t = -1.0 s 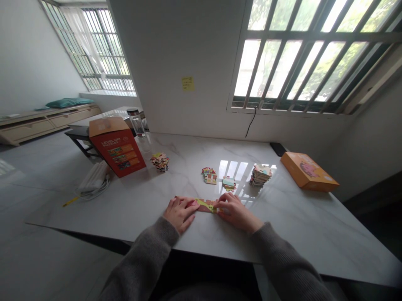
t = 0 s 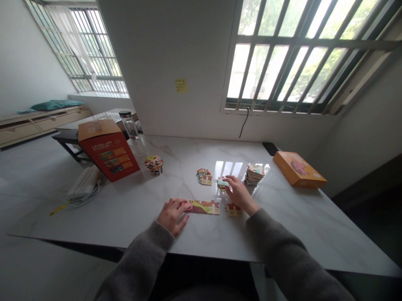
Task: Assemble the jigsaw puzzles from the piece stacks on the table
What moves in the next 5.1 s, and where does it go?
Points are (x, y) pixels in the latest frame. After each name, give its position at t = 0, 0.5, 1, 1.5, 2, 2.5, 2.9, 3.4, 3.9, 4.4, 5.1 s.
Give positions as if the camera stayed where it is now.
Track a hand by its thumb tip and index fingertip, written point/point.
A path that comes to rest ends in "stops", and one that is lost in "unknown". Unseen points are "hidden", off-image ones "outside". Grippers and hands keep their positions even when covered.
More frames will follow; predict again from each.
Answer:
assembled puzzle strip: (195, 207) (195, 207) (195, 207) (193, 206) (189, 206) (193, 205) (193, 205) (193, 205) (200, 208) (205, 215) (205, 216)
white fence puzzle piece: (205, 179) (208, 178) (222, 204) (225, 207) (218, 207) (220, 209) (220, 209) (220, 209) (224, 209) (229, 216) (230, 217)
fence corner puzzle piece: (234, 210) (234, 210) (234, 210) (234, 210) (234, 210) (234, 210) (233, 210) (231, 210) (235, 211) (240, 217) (241, 217)
left hand: (186, 215)/(192, 206) (186, 214)/(192, 206) (195, 214)/(201, 209) (208, 230)/(212, 213) (200, 225)/(205, 213) (212, 225)/(216, 210) (212, 225)/(215, 210) (211, 225)/(215, 210) (156, 201)/(157, 195) (166, 221)/(170, 215) (163, 225)/(163, 209)
right hand: (226, 186)/(220, 181) (209, 183)/(206, 174) (224, 195)/(219, 195) (227, 201)/(224, 202) (218, 203)/(218, 204) (231, 202)/(226, 199) (237, 217)/(229, 203) (232, 214)/(226, 212) (241, 217)/(233, 209) (243, 233)/(235, 224) (244, 225)/(237, 214)

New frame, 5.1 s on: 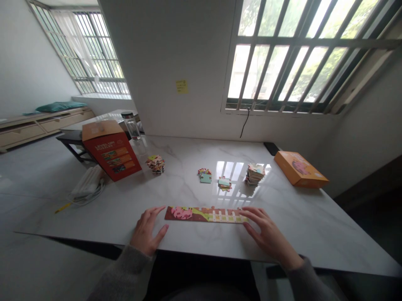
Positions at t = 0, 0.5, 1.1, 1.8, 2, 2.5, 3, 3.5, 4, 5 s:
mint green puzzle piece: (205, 178) (205, 178) (205, 178) (212, 174) (219, 179) (201, 188) stops
mint sky puzzle piece: (224, 181) (224, 181) (224, 181) hidden hidden hidden (223, 180) (206, 183) (197, 186) (196, 186)
orange and pink puzzle piece: hidden hidden hidden hidden hidden hidden hidden hidden (222, 183) (192, 176)
left hand: (164, 224)/(164, 208) (168, 191)/(171, 188) (167, 192)/(170, 190) (168, 193)/(172, 193) (169, 194)/(173, 194) (170, 195)/(173, 195) (180, 189)/(183, 189) (208, 181)/(206, 175) (196, 181)/(195, 178) (189, 175)/(190, 172)
right hand: (245, 223)/(237, 213) (227, 184)/(224, 180) (225, 184)/(224, 181) (213, 180)/(213, 169) (220, 184)/(219, 174) (204, 188)/(205, 181) (225, 185)/(224, 178) (212, 186)/(208, 175) (224, 187)/(224, 177) (231, 182)/(223, 175)

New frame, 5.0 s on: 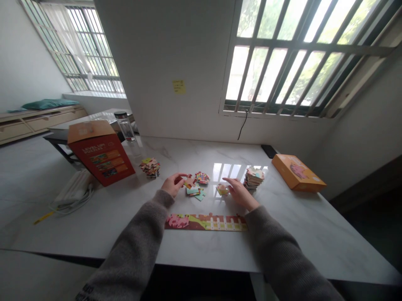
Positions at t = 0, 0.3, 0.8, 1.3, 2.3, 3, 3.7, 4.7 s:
mint sky puzzle piece: (193, 191) (193, 191) (197, 191) (200, 192) (200, 192) (200, 192) (208, 182) (218, 187)
yellow-green edge puzzle piece: (223, 190) (222, 189) (223, 189) (210, 189) (168, 209) (170, 206) stops
left hand: (185, 180)/(186, 176) (178, 183)/(177, 183) (190, 195)/(193, 190) (171, 192)/(173, 191) (164, 223)/(164, 213) (164, 218)/(168, 209) stops
right hand: (229, 186)/(221, 180) (228, 193)/(220, 184) (225, 193)/(222, 183) (213, 187)/(210, 185) (173, 205)/(168, 202) (203, 191)/(200, 186) (213, 190)/(213, 185) (205, 196)/(196, 196)

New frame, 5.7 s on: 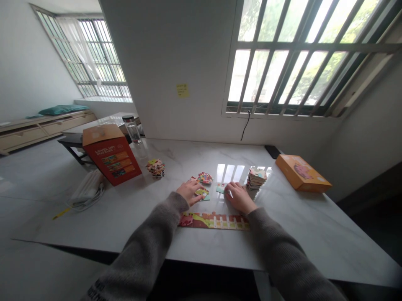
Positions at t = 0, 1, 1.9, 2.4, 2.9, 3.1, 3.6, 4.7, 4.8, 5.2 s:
mint sky puzzle piece: (220, 189) (219, 189) (224, 189) (224, 189) (224, 189) (225, 187) (229, 181) hidden hidden (230, 181)
green and yellow patterned puzzle piece: (202, 192) (204, 192) (222, 198) (222, 199) (222, 199) (223, 194) (232, 188) hidden hidden hidden
pink and brown puzzle piece: hidden hidden hidden hidden hidden hidden (206, 177) (208, 178) (207, 179) (211, 187)
left hand: (202, 196)/(204, 189) (200, 195)/(201, 190) (219, 204)/(220, 198) (218, 202)/(223, 197) (220, 205)/(223, 198) (218, 199)/(221, 190) (197, 181)/(199, 179) (197, 197)/(201, 191) (198, 196)/(199, 191) (202, 195)/(202, 192)
right hand: (227, 193)/(225, 192) (230, 194)/(223, 192) (231, 192)/(223, 189) (226, 204)/(223, 200) (226, 204)/(221, 199) (229, 200)/(225, 195) (236, 189)/(230, 185) (210, 180)/(211, 177) (209, 181)/(210, 178) (216, 191)/(207, 184)

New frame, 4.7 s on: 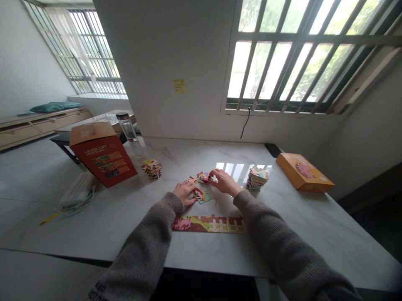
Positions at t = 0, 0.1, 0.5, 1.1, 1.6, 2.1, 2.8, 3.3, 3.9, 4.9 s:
pink and brown puzzle piece: (207, 179) (206, 180) (210, 189) (237, 205) (238, 212) (238, 212) (239, 211) (240, 210) (241, 208) (228, 203)
left hand: (195, 199)/(199, 192) (196, 198)/(197, 192) (201, 197)/(201, 194) (226, 211)/(228, 206) (232, 220)/(233, 214) (234, 222)/(237, 215) (233, 222)/(236, 213) (232, 222)/(235, 208) (232, 222)/(235, 201) (224, 209)/(225, 199)
right hand: (209, 181)/(210, 177) (208, 182)/(209, 178) (215, 193)/(206, 185) (245, 212)/(244, 210) (249, 216)/(243, 214) (248, 215)/(242, 212) (246, 214)/(242, 206) (246, 213)/(244, 207) (247, 204)/(244, 204) (247, 198)/(241, 196)

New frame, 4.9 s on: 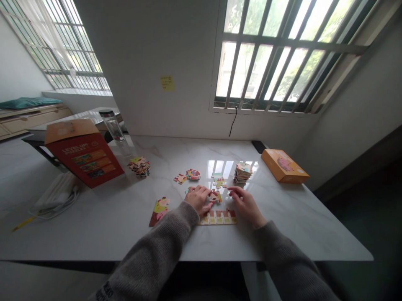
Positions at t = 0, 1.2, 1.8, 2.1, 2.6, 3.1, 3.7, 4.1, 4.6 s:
pink and brown puzzle piece: (215, 196) (222, 193) (222, 193) (221, 192) (220, 191) (221, 191) (220, 191) hidden hidden
dark red multicolored puzzle piece: (193, 174) (193, 174) (193, 174) (193, 174) (193, 174) (195, 174) (191, 183) (193, 186) (190, 185)
left hand: (212, 203)/(212, 194) (218, 193)/(223, 188) (220, 194)/(225, 188) (220, 194)/(221, 190) (217, 194)/(218, 186) (194, 179)/(195, 177) (185, 189)/(192, 185) (183, 189)/(191, 181) (188, 194)/(187, 181)
right hand: (232, 191)/(227, 189) (229, 200)/(221, 193) (230, 199)/(222, 195) (228, 198)/(222, 194) (227, 195)/(222, 190) (227, 194)/(222, 190) (223, 185)/(218, 183) (197, 184)/(195, 176) (193, 184)/(194, 182)

